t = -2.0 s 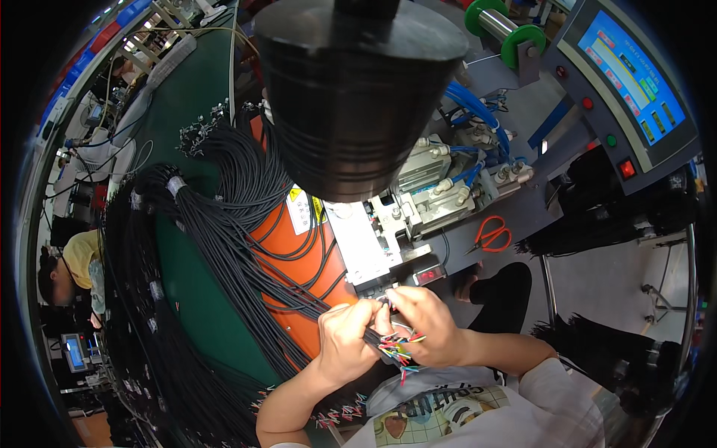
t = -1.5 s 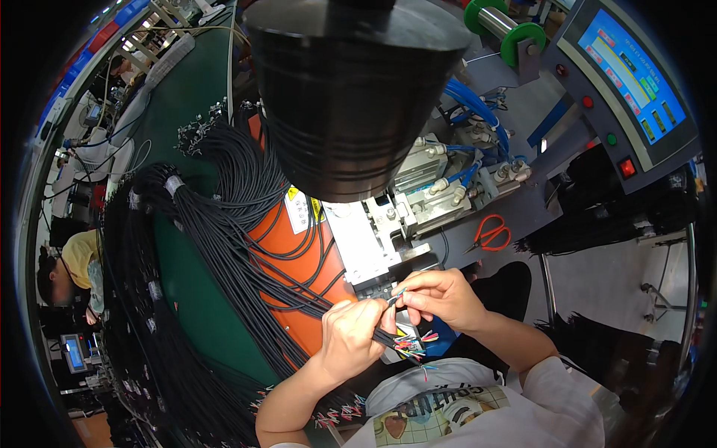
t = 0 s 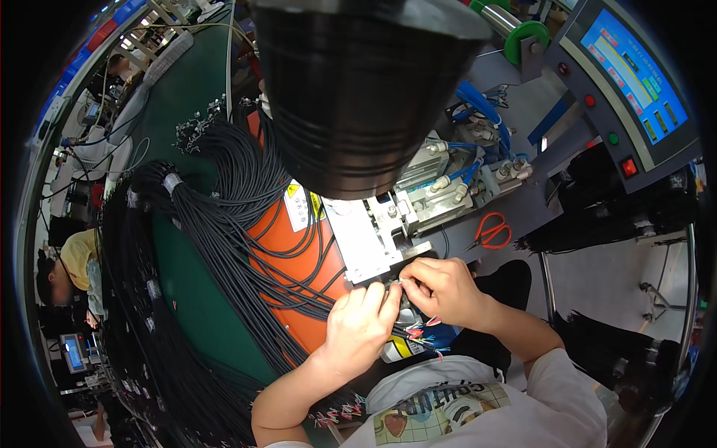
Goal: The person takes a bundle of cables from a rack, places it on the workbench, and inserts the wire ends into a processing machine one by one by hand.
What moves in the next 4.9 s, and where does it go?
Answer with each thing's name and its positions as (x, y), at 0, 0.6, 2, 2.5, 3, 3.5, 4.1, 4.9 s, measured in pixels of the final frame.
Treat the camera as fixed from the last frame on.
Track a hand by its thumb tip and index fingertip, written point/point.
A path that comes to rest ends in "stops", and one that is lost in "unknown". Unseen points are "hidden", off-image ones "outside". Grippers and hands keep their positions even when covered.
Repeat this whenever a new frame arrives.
left hand: (388, 316)/(397, 284) (380, 319)/(393, 286) (388, 320)/(397, 303) (391, 322)/(386, 311) (394, 312)/(387, 307) (389, 324)/(394, 305) (378, 323)/(387, 287) (386, 320)/(395, 288)
right hand: (405, 284)/(408, 278) (404, 278)/(406, 276) (411, 289)/(401, 287) (405, 305)/(396, 286) (410, 301)/(396, 292) (413, 302)/(402, 297) (405, 289)/(411, 287) (407, 287)/(406, 277)

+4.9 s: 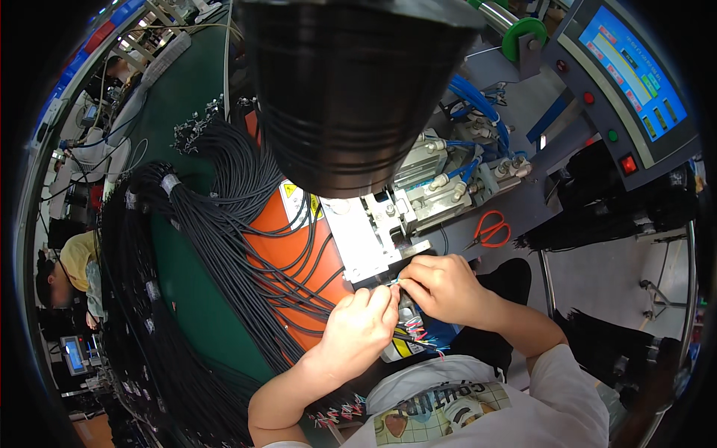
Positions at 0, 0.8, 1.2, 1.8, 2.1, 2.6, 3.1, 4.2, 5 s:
bunch of black cables with coloured wire ends: (303, 305) (291, 302) (294, 303) (299, 301) (302, 300) (302, 297) (301, 299) (303, 298) (291, 291)
left hand: (385, 319)/(394, 287) (373, 310)/(365, 299) (380, 326)/(379, 310) (389, 316)/(388, 300) (397, 320)/(394, 304) (391, 311)/(384, 313) (394, 317)/(388, 314) (383, 321)/(394, 290) (353, 317)/(367, 296)
right hand: (406, 286)/(406, 276) (402, 318)/(393, 308) (401, 319)/(389, 304) (406, 298)/(396, 292) (401, 308)/(395, 294) (397, 318)/(385, 294) (405, 303)/(394, 298) (404, 287)/(407, 281) (403, 284)/(406, 278)

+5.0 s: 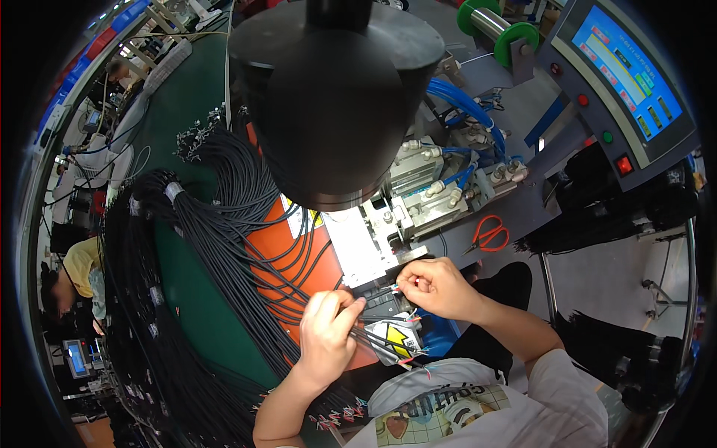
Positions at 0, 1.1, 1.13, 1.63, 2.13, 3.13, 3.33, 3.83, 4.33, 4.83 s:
left hand: (352, 323)/(365, 302) (389, 313)/(383, 313) (387, 312)/(381, 314) (387, 323)/(379, 328) (389, 313)/(383, 307) (382, 325)/(392, 294) (385, 321)/(392, 292) (353, 321)/(363, 303) (378, 339)/(372, 323) (379, 337)/(388, 305)
right hand: (401, 290)/(403, 284) (391, 321)/(383, 297) (389, 323)/(382, 296) (399, 310)/(387, 306) (399, 301)/(403, 294) (403, 294)/(404, 289) (403, 294)/(405, 287) (400, 291)/(404, 288) (399, 320)/(394, 311) (405, 307)/(392, 302)

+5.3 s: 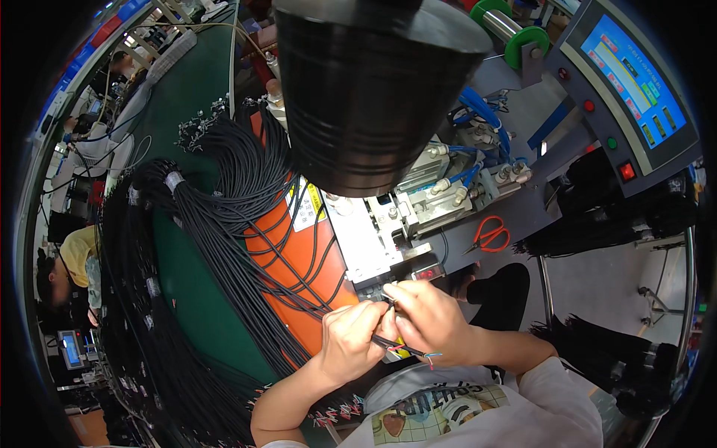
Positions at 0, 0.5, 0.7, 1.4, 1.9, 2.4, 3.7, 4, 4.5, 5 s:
left hand: (393, 313)/(389, 312) (390, 318)/(388, 316) (388, 321)/(389, 322) (386, 332)/(386, 334) (380, 324)/(389, 289) (384, 323)/(397, 289) (385, 315)/(385, 303) (385, 321)/(391, 303) (387, 320)/(391, 304) (387, 317)/(391, 311)
right hand: (399, 318)/(390, 288) (405, 308)/(389, 300) (406, 310)/(391, 302) (405, 317)/(396, 316) (406, 288)/(409, 284) (405, 291)/(406, 286) (404, 308)/(397, 294) (405, 298)/(396, 292) (401, 305)/(390, 299) (406, 302)/(389, 297)

